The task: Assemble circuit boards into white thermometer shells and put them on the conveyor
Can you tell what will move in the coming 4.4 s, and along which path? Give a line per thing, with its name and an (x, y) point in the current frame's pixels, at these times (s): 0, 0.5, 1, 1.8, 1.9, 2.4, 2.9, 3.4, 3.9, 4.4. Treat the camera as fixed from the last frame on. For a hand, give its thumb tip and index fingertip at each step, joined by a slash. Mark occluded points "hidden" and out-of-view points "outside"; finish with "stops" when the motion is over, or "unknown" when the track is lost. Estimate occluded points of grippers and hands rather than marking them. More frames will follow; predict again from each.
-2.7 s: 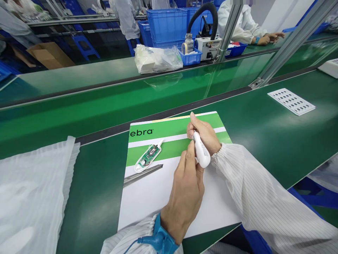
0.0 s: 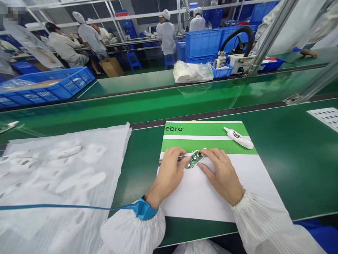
white thermometer shell with green circuit board: (194, 159) (193, 162) (192, 165) (192, 162) (192, 163) (194, 162) (198, 163) (200, 161) (199, 165) (193, 171)
white thermometer cover: hidden hidden hidden (171, 178) (171, 177) (169, 160) (196, 161) (198, 160) (197, 162) (192, 167)
left hand: (188, 158)/(189, 157) (150, 164)/(154, 159) (95, 139)/(94, 141) (168, 182)/(170, 181) (168, 181)/(172, 179) (169, 165)/(171, 166) (195, 167)/(199, 157) (196, 166)/(201, 157) (198, 169)/(201, 158) (188, 173)/(190, 164)

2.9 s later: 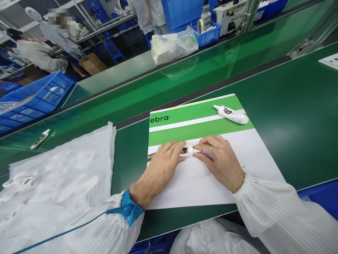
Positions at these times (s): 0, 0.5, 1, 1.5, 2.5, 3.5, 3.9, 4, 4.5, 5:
white thermometer shell with green circuit board: (183, 154) (186, 151) (180, 162) (169, 174) (168, 173) (165, 180) (168, 182) (164, 179) (166, 175) (163, 164)
white thermometer cover: (183, 151) (185, 150) (184, 153) (178, 159) (180, 162) (178, 161) (184, 168) (181, 168) stops
left hand: (183, 157)/(186, 146) (184, 156)/(189, 145) (186, 159)/(188, 147) (176, 166)/(177, 155) (189, 167)/(187, 155) (174, 168)/(175, 158) (191, 174)/(186, 160) (192, 173)/(187, 162) (188, 166)/(185, 160) (180, 145)/(183, 144)
right hand: (196, 152)/(194, 150) (197, 150)/(194, 149) (197, 150)/(193, 142) (195, 151)/(189, 150) (186, 164)/(179, 157) (186, 162)/(182, 155) (187, 171)/(181, 162) (187, 172)/(181, 162) (187, 168)/(181, 162) (180, 172)/(180, 160)

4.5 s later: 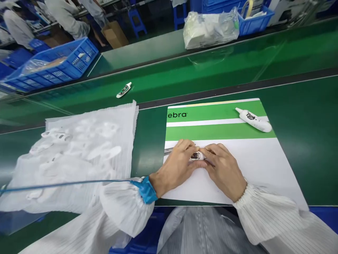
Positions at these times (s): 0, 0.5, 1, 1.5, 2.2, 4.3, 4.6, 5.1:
white thermometer shell with green circuit board: (196, 157) (197, 154) (193, 154) (197, 154) (218, 159) (272, 59) stops
white thermometer cover: (196, 155) (196, 153) (194, 151) (197, 155) (215, 158) hidden hidden hidden
white thermometer shell with green circuit board: (124, 90) (124, 90) (124, 90) (124, 90) (124, 90) (184, 75) (187, 74) (198, 123)
left hand: (205, 154)/(201, 149) (201, 134)/(202, 135) (199, 133)/(197, 142) (198, 160)/(203, 153) (217, 168)/(220, 154) (183, 117)/(184, 115) (181, 117)/(181, 115) (174, 116)/(174, 112)
right hand: (201, 157)/(197, 150) (196, 158)/(197, 148) (205, 156)/(199, 147) (215, 140)/(209, 141) (224, 159)/(213, 151) (189, 78)/(192, 70) (187, 77)/(193, 72) (204, 122)/(203, 119)

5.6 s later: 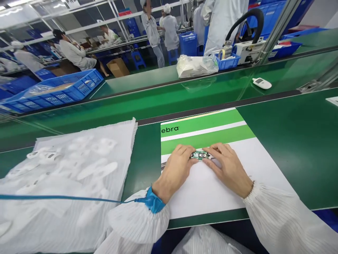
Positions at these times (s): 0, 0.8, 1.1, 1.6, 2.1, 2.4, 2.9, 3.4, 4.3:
left hand: (197, 159)/(197, 152) (194, 161)/(193, 156) (191, 161)/(193, 155) (189, 164)/(194, 158) (190, 162)/(192, 158) (194, 160)/(191, 160) (192, 159)/(191, 157) (192, 156)/(191, 157) (193, 158)/(195, 152)
right hand: (206, 160)/(203, 149) (200, 157)/(198, 153) (200, 156)/(199, 153) (201, 157)/(200, 152) (200, 157)/(200, 153) (201, 156)/(200, 153) (199, 154)/(201, 152) (201, 155)/(201, 153) (210, 156)/(208, 148)

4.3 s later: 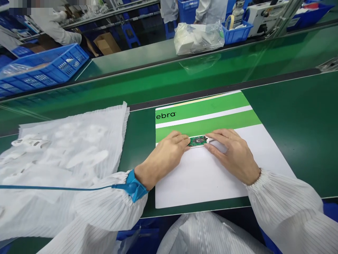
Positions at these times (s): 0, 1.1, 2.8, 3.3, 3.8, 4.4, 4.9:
white thermometer cover: hidden hidden hidden hidden (111, 128) (201, 140) (201, 139)
left hand: (190, 147)/(191, 140) (183, 153)/(190, 145) (82, 169)/(87, 168) unknown

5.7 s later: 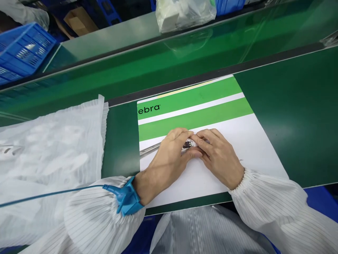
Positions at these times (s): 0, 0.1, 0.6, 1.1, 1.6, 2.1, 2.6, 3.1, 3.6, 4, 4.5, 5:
white thermometer shell with green circuit board: (188, 146) (189, 146) (185, 145) (186, 152) (187, 153) (181, 154) (189, 161) (185, 155) (171, 157) (173, 180) (186, 179) (182, 180)
white thermometer cover: (188, 144) (189, 144) (185, 142) (186, 149) (187, 150) (181, 152) (189, 159) (185, 153) (173, 160) (173, 183) (187, 177) (184, 180)
left hand: (199, 150)/(197, 136) (198, 148)/(197, 137) (183, 149)/(183, 136) (195, 161)/(191, 144) (191, 158)/(190, 149) (180, 158)/(181, 147) (193, 135)/(192, 133) (187, 131)/(186, 140) (178, 180)/(181, 158) (196, 217)/(192, 183) (194, 199)/(184, 181) (192, 197)/(185, 176)
right hand: (195, 145)/(189, 135) (196, 145)/(189, 134) (196, 139)/(193, 143) (189, 154)/(186, 144) (192, 152)/(185, 146) (191, 152)/(186, 147) (189, 164)/(186, 151) (197, 158)/(187, 148) (184, 134)/(184, 140) (161, 140)/(170, 154) (169, 145)/(170, 154) (178, 137)/(174, 157)

